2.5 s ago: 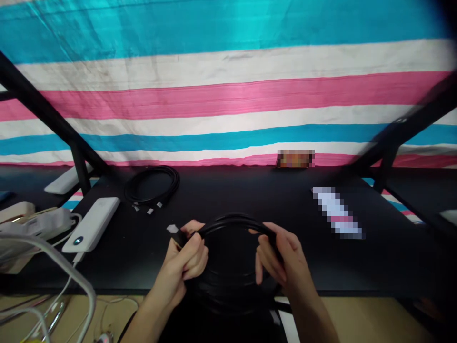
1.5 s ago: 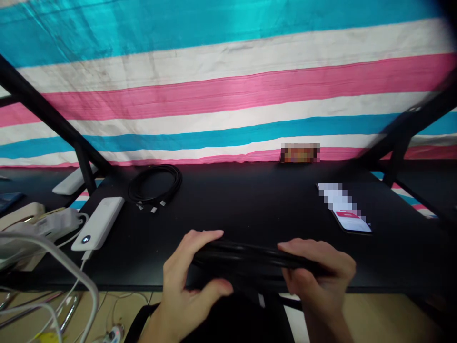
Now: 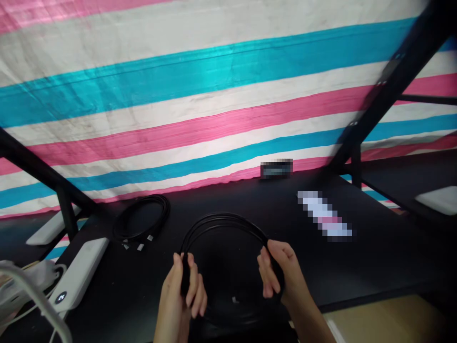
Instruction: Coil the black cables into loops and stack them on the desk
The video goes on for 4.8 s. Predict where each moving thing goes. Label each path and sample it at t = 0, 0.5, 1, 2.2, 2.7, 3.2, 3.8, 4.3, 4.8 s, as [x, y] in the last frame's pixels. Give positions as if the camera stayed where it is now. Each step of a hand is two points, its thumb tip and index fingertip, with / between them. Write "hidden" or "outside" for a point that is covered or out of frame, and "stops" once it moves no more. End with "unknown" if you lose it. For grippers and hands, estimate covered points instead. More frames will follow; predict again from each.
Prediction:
black cable: [228, 267] [235, 274] [226, 259] [224, 250] [222, 244] [224, 244] [230, 250] [227, 245] [217, 208]
left hand: [183, 252]/[198, 265] [211, 270]/[209, 254] [211, 267]/[215, 260] [229, 287]/[225, 255] [221, 277]/[230, 267] [207, 243]/[201, 227] [212, 244]/[211, 227] [245, 291]/[241, 267] [219, 227]/[223, 228]
right hand: [264, 239]/[262, 266] [281, 253]/[279, 291] [264, 230]/[259, 253] [239, 243]/[243, 253] [252, 239]/[249, 234] [247, 246]/[243, 235] [251, 253]/[248, 243] [254, 244]/[252, 239] [260, 244]/[256, 241]

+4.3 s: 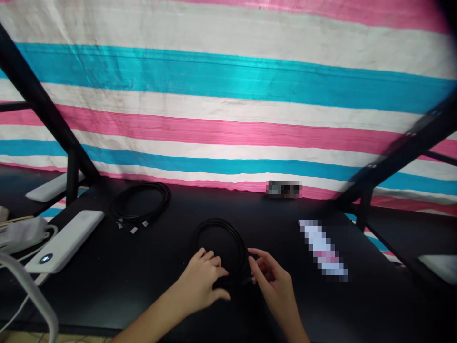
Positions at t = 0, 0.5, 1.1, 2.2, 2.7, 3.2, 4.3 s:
black cable: [218, 251] [216, 211] [217, 205] stops
black cable: [140, 203] [140, 203] [140, 203] [140, 203] [128, 207] [140, 230] [210, 261]
left hand: [228, 303]/[229, 277] [215, 231]/[218, 233] [211, 217]/[210, 210] [156, 212]/[150, 214] [129, 191]/[127, 199] [112, 241]/[116, 262] [197, 274]/[205, 281]
right hand: [250, 258]/[247, 252] [256, 260]/[251, 255] [259, 268]/[253, 265] [254, 281]/[245, 277] [250, 280]/[241, 279] [243, 271]/[233, 261] [242, 270]/[225, 264]

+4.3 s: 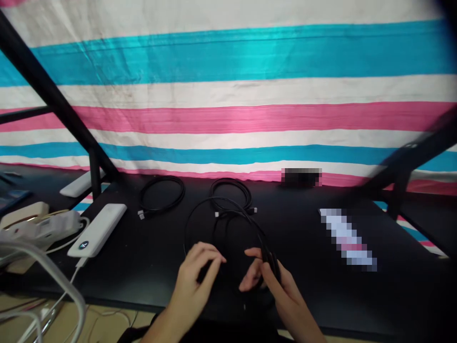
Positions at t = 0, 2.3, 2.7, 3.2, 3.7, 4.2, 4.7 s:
black cable: [230, 250] [260, 278] [274, 284] [270, 292] [257, 262] [268, 276] [270, 292]
left hand: [218, 261]/[226, 268] [174, 254]/[171, 257] [208, 264]/[212, 273] [256, 304]/[233, 229] [208, 239]/[203, 258] [216, 239]/[219, 255] [227, 289]/[233, 305]
right hand: [262, 259]/[244, 252] [314, 268]/[275, 244] [354, 295]/[297, 266] [298, 311]/[281, 301] [297, 248]/[291, 237] [311, 250]/[293, 236] [321, 261]/[297, 256]

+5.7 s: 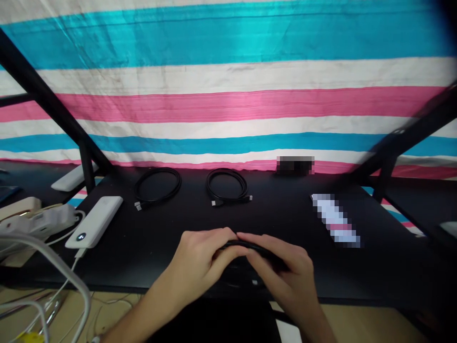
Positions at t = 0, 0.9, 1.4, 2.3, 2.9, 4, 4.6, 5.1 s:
black cable: [246, 262] [238, 218] [232, 207] [229, 184] [227, 182] stops
black cable: [159, 186] [159, 186] [159, 186] [159, 186] [159, 186] [164, 207] [221, 230] [237, 250]
left hand: [240, 243]/[241, 249] [219, 226]/[212, 255] [222, 211]/[214, 222] unknown
right hand: [246, 249]/[236, 236] [271, 215]/[274, 231] [246, 215]/[244, 221] [240, 189]/[244, 182] [244, 190]/[249, 178] [223, 197]/[215, 198] [223, 247]/[210, 245] [261, 282]/[242, 249]

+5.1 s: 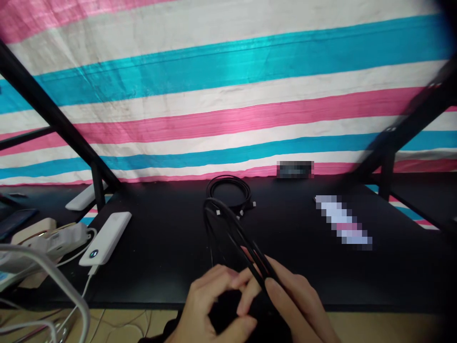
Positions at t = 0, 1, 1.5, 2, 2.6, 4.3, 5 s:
black cable: [239, 252] [225, 225] [240, 218] [237, 218] [252, 223] [236, 213] [246, 220]
left hand: [251, 314]/[248, 290] [158, 232]/[171, 233] [192, 249]/[171, 218] [203, 248]/[194, 218] [154, 214]/[158, 232] [147, 213]/[155, 211] [219, 242]/[224, 237]
right hand: [265, 283]/[246, 253] [299, 228]/[288, 224] [328, 220]/[319, 218] [299, 230]/[283, 222] [365, 224]/[356, 222] [351, 211]/[334, 206] [342, 211]/[322, 207]

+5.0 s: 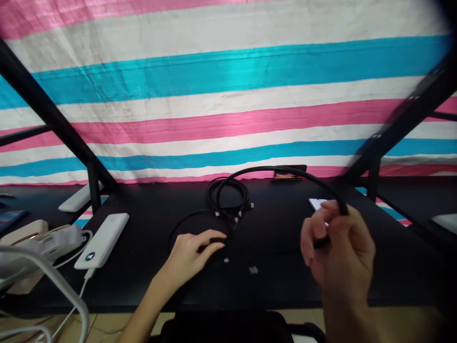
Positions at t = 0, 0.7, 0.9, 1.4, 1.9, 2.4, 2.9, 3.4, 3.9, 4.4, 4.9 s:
black cable: [250, 219] [260, 239] [250, 241] [251, 214] [248, 215] [260, 223] [254, 238] [233, 225] [223, 230] [290, 203] [252, 216]
left hand: [221, 242]/[225, 237] [158, 202]/[158, 192] [142, 189]/[142, 171] [227, 200]/[238, 173] [235, 200]/[249, 199] [211, 218]/[206, 211] [198, 206]/[204, 215] [217, 206]/[224, 211] [184, 189]/[186, 195] [180, 217]/[181, 215] [204, 201]/[214, 177]
right hand: [338, 210]/[321, 207] [373, 221]/[376, 214] [346, 219]/[353, 202] [286, 212]/[280, 196] [255, 210]/[259, 187] [303, 198]/[297, 200] [308, 214]/[298, 221] [243, 229]/[239, 234] [250, 281]/[268, 268] [385, 182]/[361, 216] [281, 189]/[270, 205]

